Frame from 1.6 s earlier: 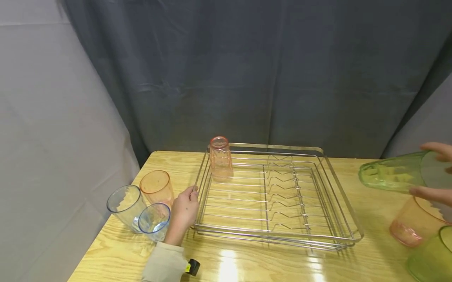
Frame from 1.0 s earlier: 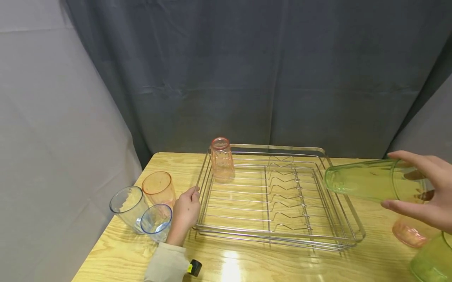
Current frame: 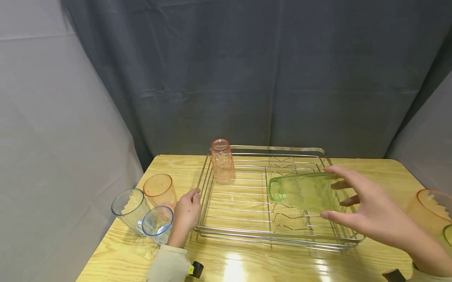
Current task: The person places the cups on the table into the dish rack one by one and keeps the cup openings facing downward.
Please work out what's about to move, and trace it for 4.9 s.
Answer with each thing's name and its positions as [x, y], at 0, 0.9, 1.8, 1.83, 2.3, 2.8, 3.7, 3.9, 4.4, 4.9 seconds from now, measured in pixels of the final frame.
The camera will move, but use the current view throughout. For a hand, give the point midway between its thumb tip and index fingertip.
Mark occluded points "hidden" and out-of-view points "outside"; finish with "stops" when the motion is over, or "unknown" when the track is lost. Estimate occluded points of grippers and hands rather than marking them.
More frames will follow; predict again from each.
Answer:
green plastic cup: [304, 192] [291, 197] [276, 200] [274, 201] [271, 208] [269, 213] [255, 198] [248, 197] [233, 195] [235, 199]
left hand: [206, 189] [206, 186] [247, 198] [248, 198] [253, 204] [251, 208] [241, 199] [235, 197] [223, 193] [227, 195]
right hand: [325, 190] [313, 194] [301, 197] [301, 198] [298, 205] [297, 207] [326, 194] [336, 190] [342, 193] [348, 196]

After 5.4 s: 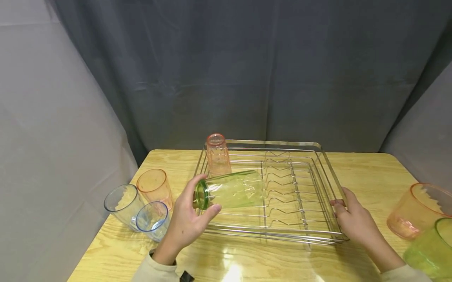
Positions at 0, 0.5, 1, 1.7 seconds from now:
green plastic cup: [229, 190] [227, 176] [234, 160] [247, 143]
left hand: [222, 187] [221, 171] [231, 153] [251, 130]

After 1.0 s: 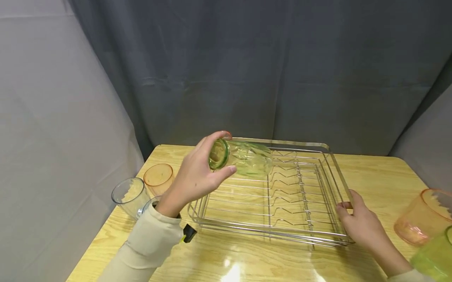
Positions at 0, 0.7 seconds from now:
green plastic cup: [242, 157] [255, 141]
left hand: [238, 150] [259, 128]

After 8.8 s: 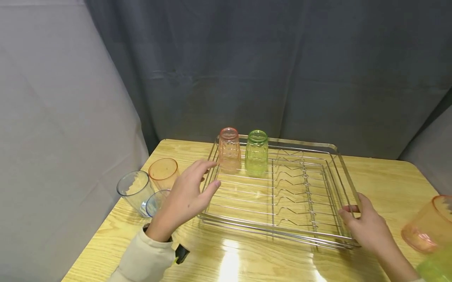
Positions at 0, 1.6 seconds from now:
left hand: [226, 171] [209, 175]

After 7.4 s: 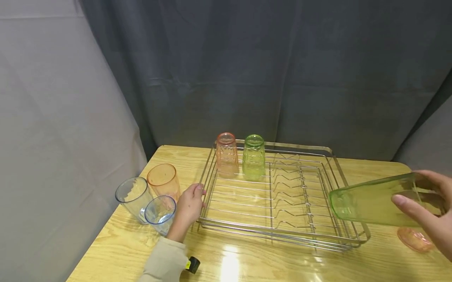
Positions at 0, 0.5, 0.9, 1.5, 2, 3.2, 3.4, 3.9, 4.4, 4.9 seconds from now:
green plastic cup: [374, 202] [319, 199] [306, 195] [288, 192] [277, 195] [229, 171] [226, 170] [216, 166] [218, 163] [225, 166]
left hand: [209, 183] [209, 181] [208, 175] [266, 189] [260, 190] [219, 169] [216, 169] [211, 162] [216, 156] [226, 152]
right hand: [403, 177] [344, 180] [332, 177] [315, 173] [303, 180] [346, 189] [351, 190] [350, 195] [354, 197] [355, 197]

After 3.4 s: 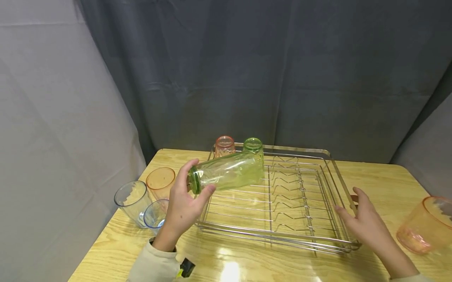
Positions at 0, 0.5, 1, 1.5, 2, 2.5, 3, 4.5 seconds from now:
green plastic cup: [225, 172] [215, 169] [217, 165] [224, 169] [223, 168] [224, 168] [224, 171] [223, 175]
left hand: [215, 171] [210, 165] [215, 159] [225, 155] [227, 154] [230, 153] [232, 155] [232, 158]

